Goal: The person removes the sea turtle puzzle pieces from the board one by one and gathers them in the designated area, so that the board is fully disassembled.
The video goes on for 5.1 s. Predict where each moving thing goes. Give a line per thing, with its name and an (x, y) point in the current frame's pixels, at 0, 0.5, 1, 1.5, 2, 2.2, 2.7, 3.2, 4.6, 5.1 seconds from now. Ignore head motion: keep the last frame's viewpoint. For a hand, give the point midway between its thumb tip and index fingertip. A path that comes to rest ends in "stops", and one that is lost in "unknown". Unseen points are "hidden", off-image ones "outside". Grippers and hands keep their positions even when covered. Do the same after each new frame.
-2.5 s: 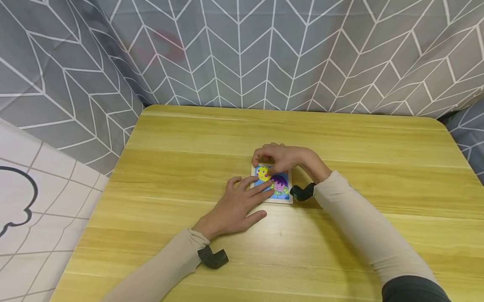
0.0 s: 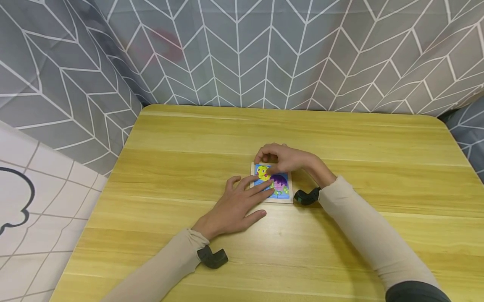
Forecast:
yellow and blue corner puzzle piece: (261, 169) (261, 169) (262, 169) (260, 170) (259, 170) (260, 170) (259, 171) (261, 166) (302, 150) (302, 149)
right hand: (260, 170) (260, 170) (262, 168) (260, 169) (258, 169) (259, 168) (258, 167) (261, 161) (304, 145) (303, 142)

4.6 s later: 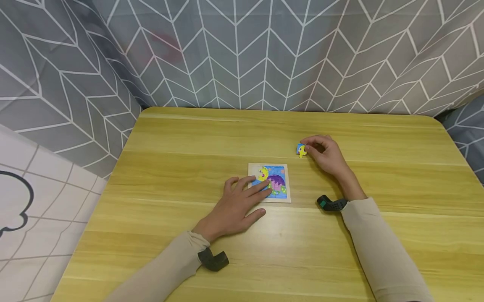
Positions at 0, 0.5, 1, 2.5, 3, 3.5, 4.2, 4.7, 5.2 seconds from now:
right hand: (303, 145) (302, 143) (299, 148) (267, 172) stops

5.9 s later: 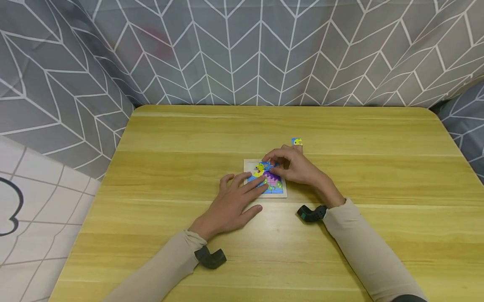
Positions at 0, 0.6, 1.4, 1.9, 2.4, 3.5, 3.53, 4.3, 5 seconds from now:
blue and yellow edge puzzle piece: (263, 167) (264, 167) (262, 166) (263, 165) (262, 163) (302, 142) (305, 142) (316, 141) (314, 143)
right hand: (265, 168) (264, 167) (262, 166) (262, 163) (264, 163) (303, 140) (305, 140) (319, 138) (318, 139)

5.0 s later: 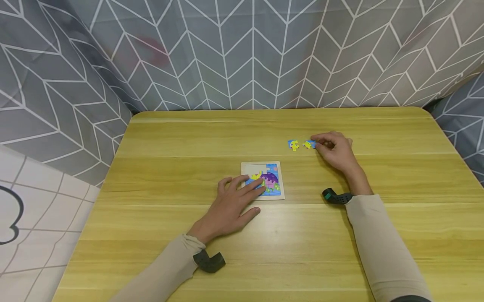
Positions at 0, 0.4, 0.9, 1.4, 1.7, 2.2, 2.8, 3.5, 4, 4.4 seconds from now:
right hand: (313, 141) (312, 142) (314, 139) (315, 138) (298, 143) (269, 170) (268, 173) (268, 172) (267, 174) (266, 175)

